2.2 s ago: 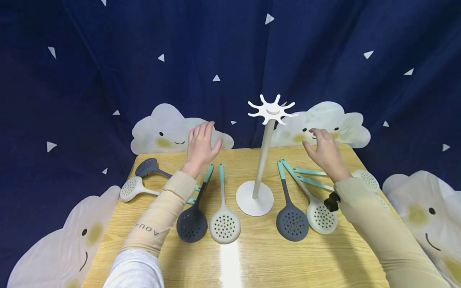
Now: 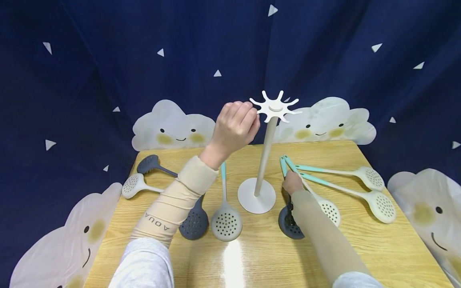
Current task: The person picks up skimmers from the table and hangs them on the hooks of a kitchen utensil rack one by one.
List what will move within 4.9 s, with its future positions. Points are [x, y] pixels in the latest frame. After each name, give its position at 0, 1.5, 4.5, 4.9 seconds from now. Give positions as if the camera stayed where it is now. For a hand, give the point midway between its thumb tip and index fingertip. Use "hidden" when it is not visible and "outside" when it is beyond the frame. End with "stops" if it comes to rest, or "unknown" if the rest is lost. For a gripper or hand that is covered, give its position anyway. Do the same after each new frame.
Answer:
dark gray skimmer with teal handle: [289, 201] [294, 185] [298, 152] [291, 153]
right hand: [288, 181] [292, 158] [298, 137] [292, 139]

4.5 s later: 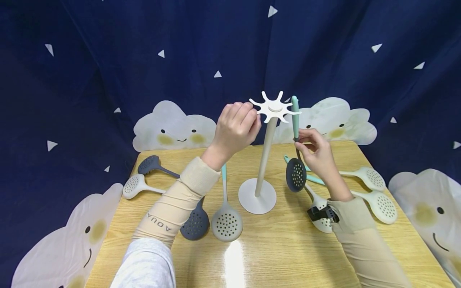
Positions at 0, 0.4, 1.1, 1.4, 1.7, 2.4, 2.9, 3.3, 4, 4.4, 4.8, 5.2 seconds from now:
dark gray skimmer with teal handle: [298, 152] [292, 153] [282, 154] [280, 154] stops
white skimmer with teal handle: [311, 192] [311, 192] [311, 192] [311, 192] [311, 192] [311, 192] [311, 192] [311, 192] [311, 192] [311, 192] [296, 174] [297, 174]
right hand: [298, 138] [293, 140] [286, 141] [284, 141] [283, 140] [282, 140] [298, 137] [301, 149] [302, 170] [302, 175] stops

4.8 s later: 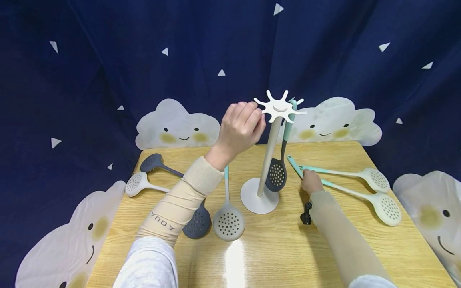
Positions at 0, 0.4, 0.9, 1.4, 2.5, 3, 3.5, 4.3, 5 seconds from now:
white skimmer with teal handle: [300, 174] [301, 174] [301, 174] [303, 169] [311, 154] [314, 153] [314, 155] [309, 159] [303, 160]
right hand: [305, 178] [305, 178] [305, 178] [306, 168] [313, 144] [317, 141] [316, 144] [312, 150] [305, 152]

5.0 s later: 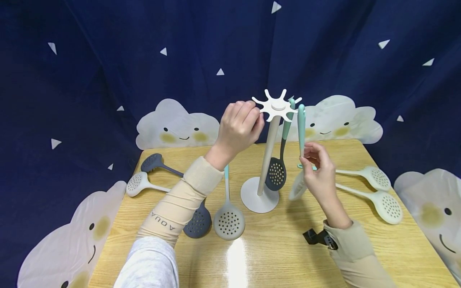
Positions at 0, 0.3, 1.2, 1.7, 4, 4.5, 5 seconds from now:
white skimmer with teal handle: [302, 159] [302, 159] [301, 158] [292, 159] [286, 159] stops

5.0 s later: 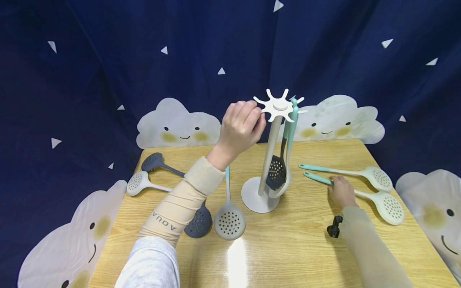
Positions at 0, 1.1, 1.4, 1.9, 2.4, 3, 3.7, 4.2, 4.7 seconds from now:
white skimmer with teal handle: [359, 193] [359, 194] [359, 194] [363, 189] [361, 181] [354, 171] [340, 163] [329, 162] [318, 164]
right hand: [331, 182] [331, 184] [331, 182] [339, 175] [344, 163] [343, 153] [334, 146] [328, 145] [319, 148]

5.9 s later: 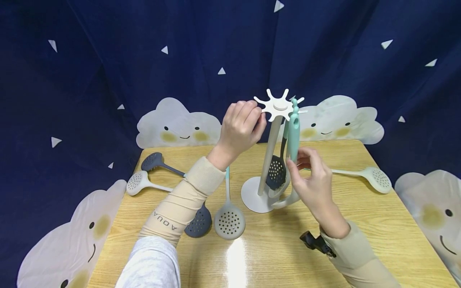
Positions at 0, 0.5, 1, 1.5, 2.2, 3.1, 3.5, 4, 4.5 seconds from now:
white skimmer with teal handle: [293, 168] [288, 167] [283, 164] stops
left hand: [262, 112] [262, 112] [262, 112] [262, 112] [262, 112] [249, 135] [252, 159] [257, 183] [256, 186]
right hand: [294, 155] [289, 154] [286, 152] [284, 151] [282, 151] [309, 169] [291, 185] [271, 198] [266, 199]

